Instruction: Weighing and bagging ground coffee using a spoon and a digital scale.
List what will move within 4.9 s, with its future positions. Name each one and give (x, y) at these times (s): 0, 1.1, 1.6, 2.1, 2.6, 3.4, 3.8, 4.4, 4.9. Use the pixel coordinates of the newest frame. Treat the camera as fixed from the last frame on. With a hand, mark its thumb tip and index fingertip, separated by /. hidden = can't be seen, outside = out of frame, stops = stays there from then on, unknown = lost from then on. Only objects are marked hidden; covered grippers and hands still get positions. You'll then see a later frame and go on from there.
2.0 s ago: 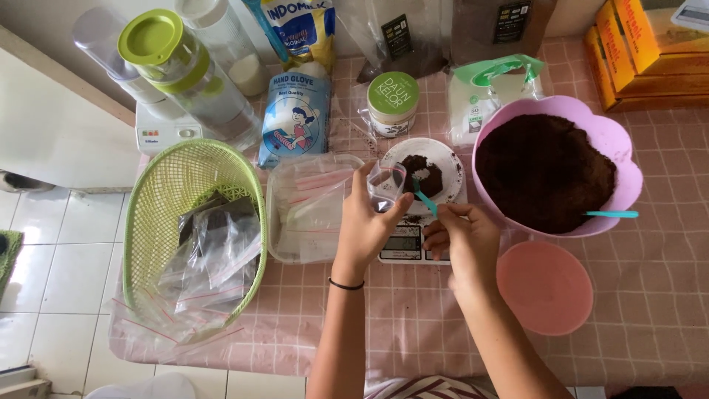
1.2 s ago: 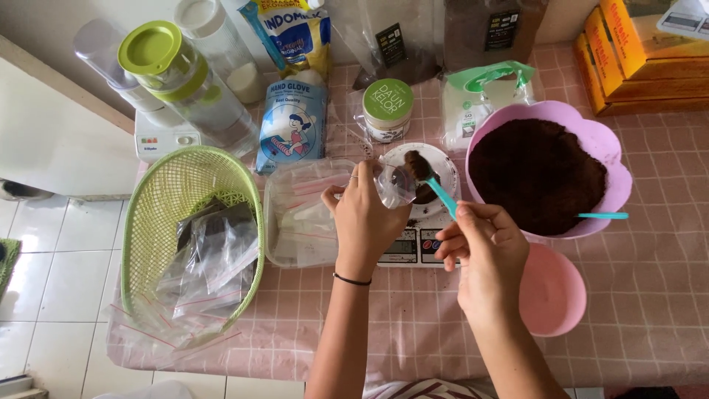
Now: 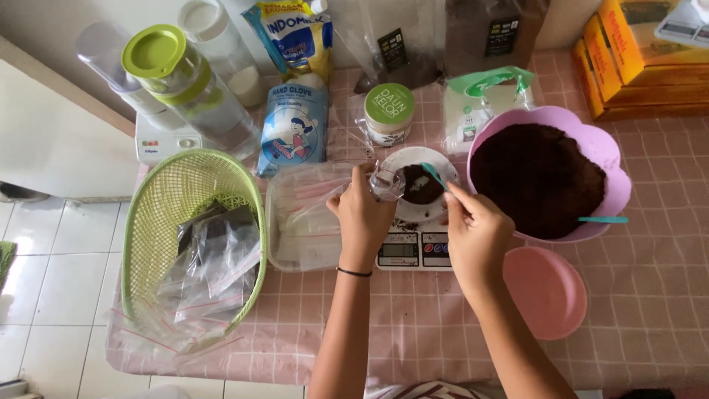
teal plastic spoon: (439, 181) (446, 211) (415, 210) (427, 200) (433, 196) (425, 187) (439, 183) (440, 185) (429, 187)
small clear zip bag: (387, 185) (389, 191) (386, 194) (385, 195) (389, 182) (380, 183) (326, 178) (332, 166) (362, 166)
left hand: (396, 186)/(376, 171) (400, 185)/(377, 170) (398, 196)/(374, 176) (395, 196)/(374, 182) (396, 189)/(376, 164) (404, 188)/(380, 167) (355, 171)/(332, 154) (361, 167)/(340, 150) (384, 179)/(353, 159)
right hand: (450, 195)/(447, 184) (471, 221)/(463, 214) (422, 222)/(420, 218) (438, 217)/(435, 211) (446, 216)/(445, 207) (452, 219)/(451, 207) (470, 206)/(465, 196) (463, 201)/(459, 191) (454, 198)/(446, 191)

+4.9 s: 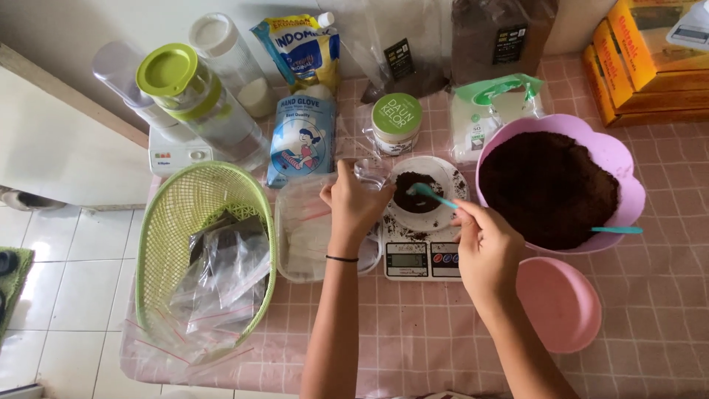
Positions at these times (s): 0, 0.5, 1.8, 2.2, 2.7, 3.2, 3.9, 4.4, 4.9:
teal plastic spoon: (438, 198) (442, 197) (444, 224) (430, 219) (445, 210) (435, 215) (449, 200) (448, 198) (437, 209)
small clear zip bag: (370, 176) (371, 180) (381, 190) (379, 193) (378, 193) (393, 199) (382, 192) stops
left hand: (392, 190)/(361, 169) (394, 188)/(364, 165) (397, 191)/(371, 173) (394, 203)/(367, 182) (398, 198)/(371, 175) (417, 199)/(388, 177) (401, 198)/(371, 173) (395, 200)/(375, 171) (398, 198)/(382, 170)
right hand: (463, 209)/(455, 203) (481, 211)/(461, 203) (465, 237)/(456, 235) (445, 233)/(440, 228) (466, 227)/(462, 224) (456, 232)/(451, 223) (470, 219)/(469, 204) (471, 215)/(466, 205) (467, 223)/(460, 215)

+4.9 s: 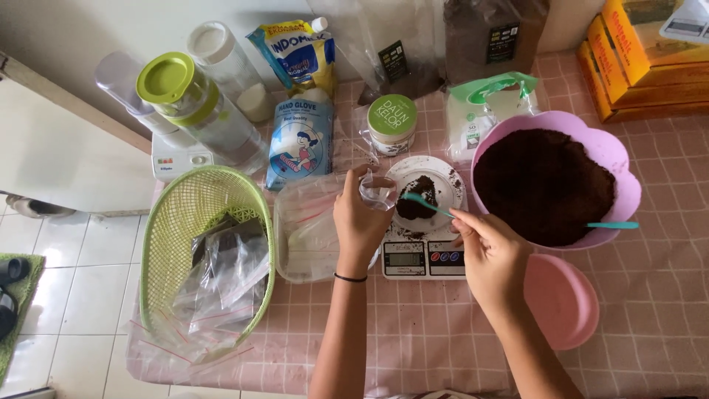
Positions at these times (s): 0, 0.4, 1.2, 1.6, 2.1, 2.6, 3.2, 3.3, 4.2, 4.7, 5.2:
teal plastic spoon: (430, 206) (441, 199) (433, 215) (414, 214) (434, 207) (430, 211) (444, 194) (452, 198) (438, 208) (425, 213) (438, 197)
left hand: (392, 196)/(376, 169) (392, 195)/(375, 167) (388, 193)/(368, 170) (388, 193)/(366, 173) (395, 201)/(371, 176) (406, 197)/(384, 177) (398, 191)/(374, 177) (397, 191)/(375, 180) (391, 212)/(377, 187) (394, 209)/(378, 188) (395, 204)/(381, 185)
right hand: (460, 219)/(453, 211) (469, 218)/(461, 209) (459, 232)/(454, 225) (428, 234)/(424, 232) (452, 226)/(449, 223) (453, 227)/(450, 222) (466, 221)/(467, 207) (472, 219)/(472, 209) (455, 224)/(454, 222) (453, 228)/(446, 224) (467, 219)/(461, 215)

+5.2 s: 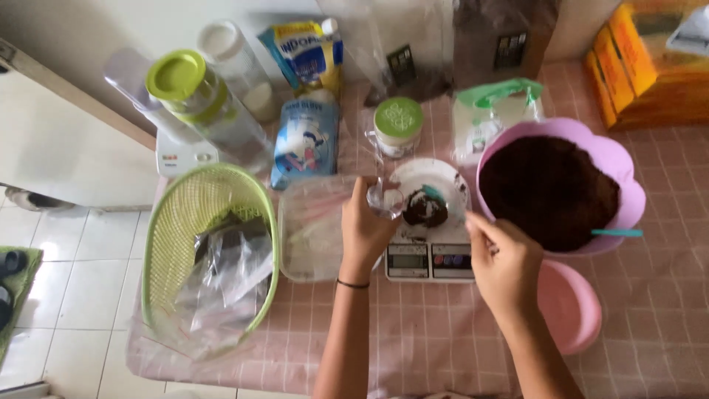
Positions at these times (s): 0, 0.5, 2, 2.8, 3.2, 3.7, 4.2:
teal plastic spoon: (443, 201) (449, 203) (425, 235) (444, 218) (416, 223) (455, 202) (428, 223)
right hand: (471, 223)/(465, 218) (475, 223)/(465, 211) (438, 260)/(430, 258) (458, 244)/(440, 241) (438, 253)/(432, 235) (477, 232)/(475, 216) (453, 245)/(446, 229)

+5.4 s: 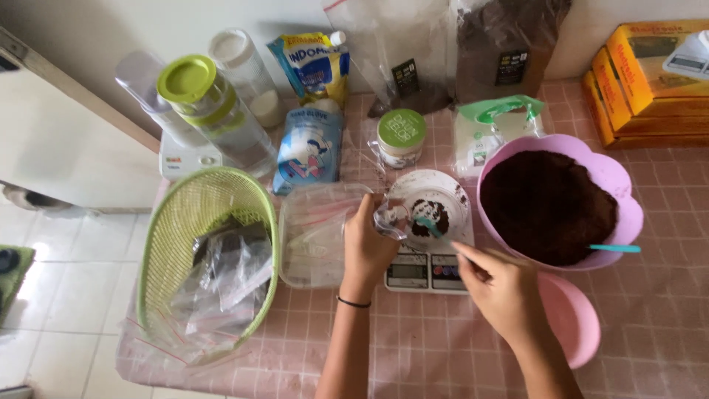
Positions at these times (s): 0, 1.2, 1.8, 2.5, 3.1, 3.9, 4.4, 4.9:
teal plastic spoon: (438, 233) (431, 239) (452, 224) (449, 215) (511, 220) stops
small clear plastic bowl: (427, 211) (427, 211) (427, 211) (427, 211) (427, 211) (427, 211) (425, 205) (437, 178)
right hand: (462, 261)/(453, 243) (443, 270)/(437, 256) (466, 250)/(460, 236) (478, 252)/(471, 233) (518, 232)/(529, 205) (440, 233)/(445, 207) (438, 203)/(451, 181) (471, 172)/(470, 161)

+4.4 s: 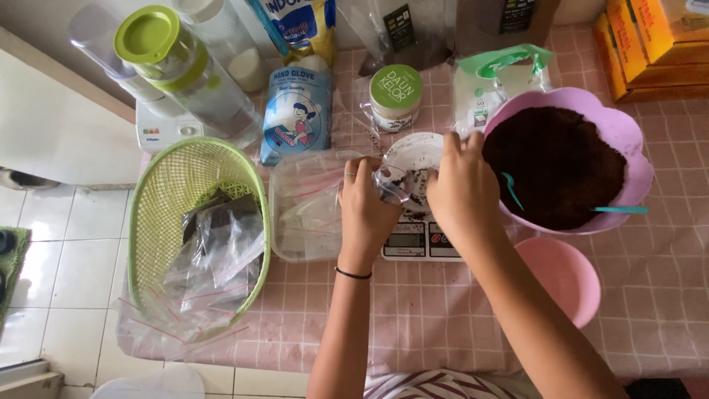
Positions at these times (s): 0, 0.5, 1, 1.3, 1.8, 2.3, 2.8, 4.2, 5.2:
small clear zip bag: (391, 184) (382, 181) (405, 173) (415, 168) (421, 166) (432, 167) (434, 176) (406, 161) (430, 168)
small clear plastic bowl: (421, 173) (434, 143) (437, 117) (436, 117) (443, 112) (451, 112) (456, 120) (434, 147) (435, 131)
left hand: (408, 178)/(386, 175) (399, 180)/(378, 163) (432, 172)/(407, 150) (447, 167)/(418, 123) (460, 172)/(435, 128) (460, 177)/(440, 129) (475, 168)/(467, 171) (427, 163)/(430, 113) (442, 174)/(429, 153)
right hand: (435, 170)/(449, 145) (471, 135)/(470, 123) (490, 105)/(484, 90) (499, 111)/(481, 92) (520, 112)/(509, 100) (526, 112)/(519, 111) (518, 117)/(514, 143) (411, 198)/(402, 142) (438, 165)/(444, 158)

